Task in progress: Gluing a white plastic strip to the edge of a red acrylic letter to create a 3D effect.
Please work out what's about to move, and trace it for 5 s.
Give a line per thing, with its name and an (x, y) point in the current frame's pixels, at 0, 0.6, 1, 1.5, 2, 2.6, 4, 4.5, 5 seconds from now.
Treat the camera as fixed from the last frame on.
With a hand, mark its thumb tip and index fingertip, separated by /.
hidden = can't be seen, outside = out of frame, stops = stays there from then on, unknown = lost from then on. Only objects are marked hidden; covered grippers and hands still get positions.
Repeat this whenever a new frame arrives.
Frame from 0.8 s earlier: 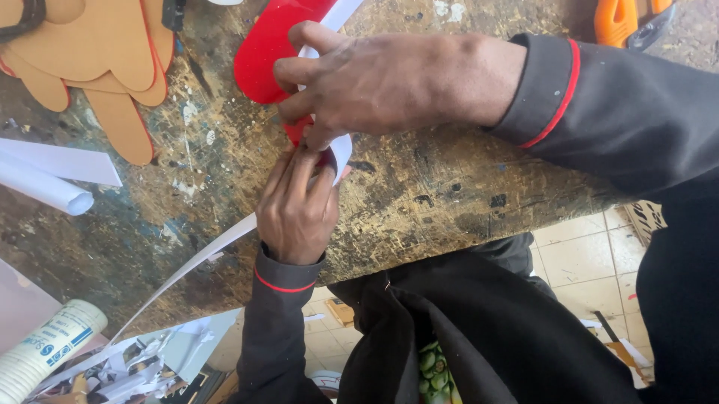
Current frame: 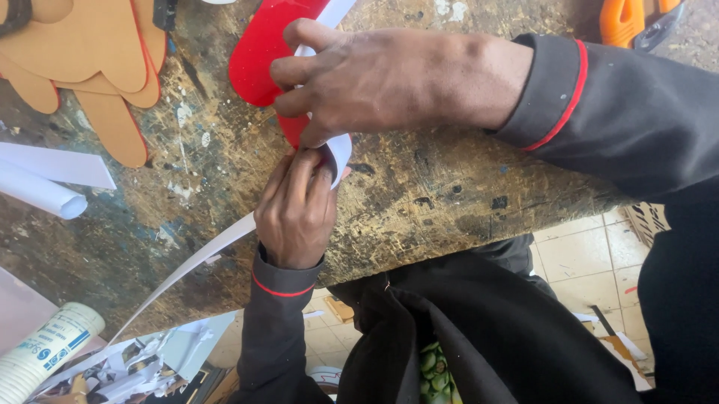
white plastic strip: (339, 157) (338, 159) (341, 158) (341, 156) (341, 159) (341, 159) (350, 145) (349, 144) (276, 204)
red acrylic letter: (267, 47) (262, 53) (260, 54) (258, 57) (256, 60) (252, 63) (270, 43) (271, 31) (270, 1)
small white glue bottle: hidden hidden hidden hidden hidden hidden hidden (208, 77) (253, 116)
left hand: (338, 162)/(331, 163) (320, 159)/(329, 162) (315, 157)/(327, 176) (314, 159)/(326, 172) (320, 162)/(328, 166) (314, 159)/(324, 181) (336, 161)/(328, 149) (337, 161)/(328, 149) (337, 168)/(336, 138)

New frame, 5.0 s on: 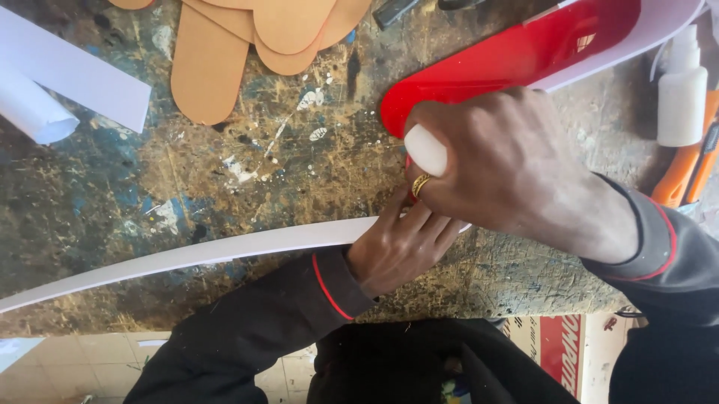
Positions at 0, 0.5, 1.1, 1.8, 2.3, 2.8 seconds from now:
white plastic strip: (365, 229) (364, 229) (466, 211) (451, 199) (461, 225) (456, 207)
red acrylic letter: (477, 70) (473, 72) (464, 85) (459, 85) (467, 110) (432, 131)
small white glue bottle: (427, 150) (399, 156) (691, 176) (610, 158) stops
left hand: (451, 219)/(471, 196) (443, 218)/(465, 200) (444, 213)/(453, 204) (454, 212)/(430, 202) (451, 206)/(443, 217) (436, 197)/(438, 196)
right hand: (440, 162)/(434, 139) (424, 163)/(431, 155) (599, 162)/(611, 135) (540, 197)/(552, 192) (460, 191)/(504, 181) (487, 178)/(450, 179)

